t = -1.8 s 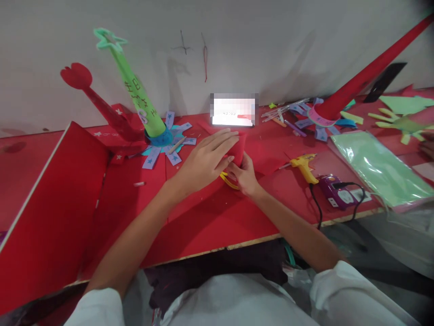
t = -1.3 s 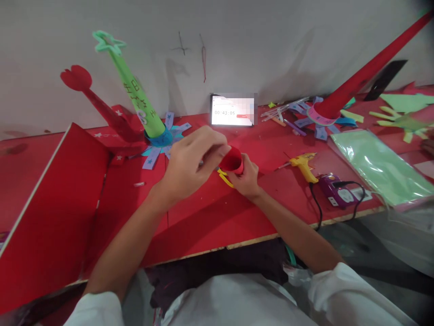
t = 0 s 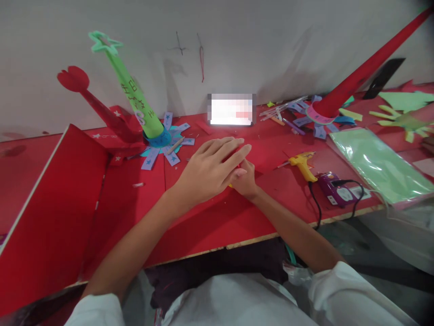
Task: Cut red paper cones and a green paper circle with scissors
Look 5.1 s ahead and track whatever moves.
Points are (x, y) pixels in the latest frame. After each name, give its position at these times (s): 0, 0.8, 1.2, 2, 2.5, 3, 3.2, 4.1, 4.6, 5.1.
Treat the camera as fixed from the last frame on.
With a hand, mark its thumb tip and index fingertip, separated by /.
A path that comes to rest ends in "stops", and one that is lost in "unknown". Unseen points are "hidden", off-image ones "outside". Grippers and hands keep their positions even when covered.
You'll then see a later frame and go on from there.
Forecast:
red paper cone: (239, 167) (255, 152) (253, 147) (236, 169) (231, 167) (231, 164) (231, 158) (241, 178) (229, 169) (204, 151)
left hand: (240, 169)/(252, 150) (253, 184)/(262, 144) (231, 154)/(243, 135) (234, 161)/(244, 151) (245, 172)/(251, 134) (248, 174)/(245, 125) (247, 171)/(243, 123) (245, 183)/(250, 162) (241, 171)/(236, 160) (221, 157)/(221, 144)
right hand: (221, 167)/(226, 162) (231, 159)/(236, 150) (237, 151)/(240, 148) (225, 167)/(224, 159) (222, 169)/(220, 158) (221, 167)/(223, 156) (221, 164)/(225, 155) (221, 163)/(224, 156) (215, 166)/(220, 164) (213, 171)/(211, 164)

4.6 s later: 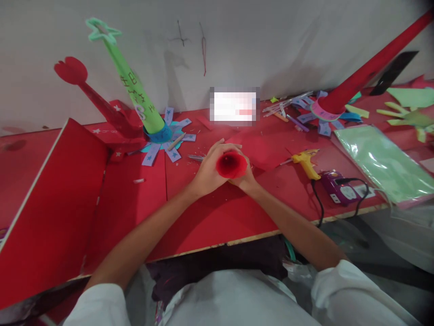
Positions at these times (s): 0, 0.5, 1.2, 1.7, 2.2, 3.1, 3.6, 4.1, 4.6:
red paper cone: (231, 166) (207, 146) (176, 147) (175, 150) (169, 147) (165, 156) stops
cut red paper piece: (263, 149) (263, 149) (263, 149) (263, 149) (263, 149) (263, 149) (263, 149) (263, 149) (249, 140)
left hand: (243, 167)/(238, 156) (223, 153)/(223, 140) (181, 148)/(176, 136) (180, 159)/(172, 141) (174, 155)/(167, 141) (175, 218)/(175, 187) (161, 217)/(167, 202) (164, 169)/(174, 161) (163, 173)/(172, 172)
right hand: (217, 163)/(222, 160) (214, 167)/(212, 160) (207, 178)/(202, 180) (214, 168)/(212, 171) (217, 167)/(215, 171) (213, 173)/(211, 178) (210, 175)/(209, 180) (248, 164)/(241, 156) (267, 166)/(256, 152)

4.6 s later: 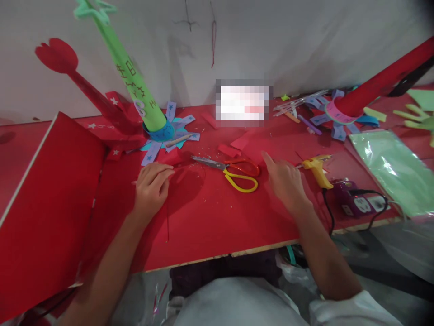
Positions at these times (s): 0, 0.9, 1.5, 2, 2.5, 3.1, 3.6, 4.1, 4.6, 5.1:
cut red paper piece: (266, 148) (213, 164) (133, 141) (95, 130) stops
scissors with yellow and red handles: (223, 168) (223, 168) (223, 168) (223, 168) (223, 168) (223, 168) (223, 168) (223, 167) (216, 181) (220, 176)
small red paper scrap: (229, 150) (229, 150) (229, 150) (229, 150) (228, 152) (206, 137) hidden hidden hidden hidden
left hand: (165, 176)/(174, 175) (185, 162)/(190, 153) unknown
right hand: (276, 172)/(264, 156) (234, 166)/(231, 161) (227, 172)/(221, 165) (222, 179)/(216, 179) (236, 160)/(231, 155) (213, 142)/(210, 141) (221, 118)/(219, 110) (236, 184)/(224, 171) (227, 196)/(217, 185) (232, 191)/(223, 177)

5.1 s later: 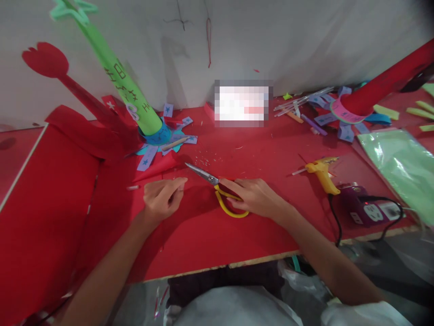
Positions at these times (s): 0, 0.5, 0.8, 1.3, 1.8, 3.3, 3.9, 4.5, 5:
red paper cone: (160, 166) (160, 166) (160, 166) (167, 163) (131, 160) stops
scissors with yellow and red handles: (216, 182) (228, 164) (237, 157) (239, 155) (239, 155) stops
lime green paper sheet: hidden hidden hidden hidden hidden (157, 230) (157, 230) (171, 232) (169, 229)
left hand: (179, 183)/(188, 182) (186, 191)/(196, 188) (169, 198)/(181, 194) (156, 172)/(157, 161) (138, 192)/(133, 175) (150, 225)/(152, 224) (148, 223)/(149, 230) (164, 240)/(166, 224) (161, 240)/(167, 231)
right hand: (230, 196)/(221, 182) (244, 173)/(238, 159) (251, 166)/(247, 152) (256, 164)/(242, 159) (252, 167)/(239, 165) (204, 207)/(195, 207) (168, 233)/(163, 208) (174, 233)/(161, 204) (174, 234)/(158, 206)

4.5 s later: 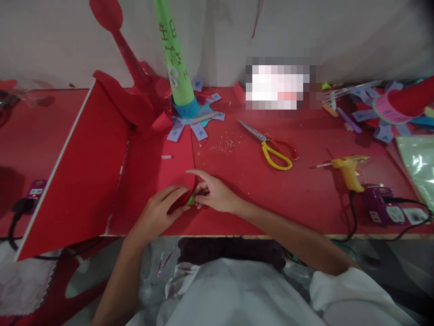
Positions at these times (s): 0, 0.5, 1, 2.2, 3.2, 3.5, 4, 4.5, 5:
lime green paper sheet: (192, 199) (190, 196) (187, 199) (188, 189) (247, 200) (271, 188) (269, 170) (245, 146) (230, 135)
left hand: (187, 204)/(189, 191) (184, 204)/(188, 197) (185, 205)/(187, 190) (147, 208)/(166, 180) (167, 203)/(171, 186) (178, 188)/(187, 183) (189, 205)/(203, 192) (205, 143)/(188, 114) (210, 139)/(202, 125)
right hand: (195, 200)/(184, 173) (194, 202)/(182, 174) (190, 202)/(181, 175) (204, 196)/(194, 174) (280, 198)/(265, 190) (315, 194)/(305, 185) (305, 188)/(306, 171) (283, 161)/(274, 141) (265, 139)/(259, 124)

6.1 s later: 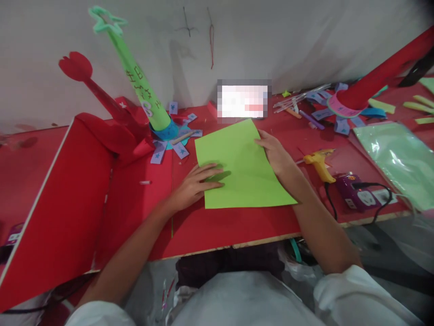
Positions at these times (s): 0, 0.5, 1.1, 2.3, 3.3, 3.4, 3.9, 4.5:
lime green paper sheet: (239, 168) (231, 158) (225, 152) (218, 173) stops
left hand: (206, 184)/(224, 187) (199, 173)/(202, 174) (189, 161)/(192, 154) (190, 160)/(189, 154) (190, 160)/(189, 158) stops

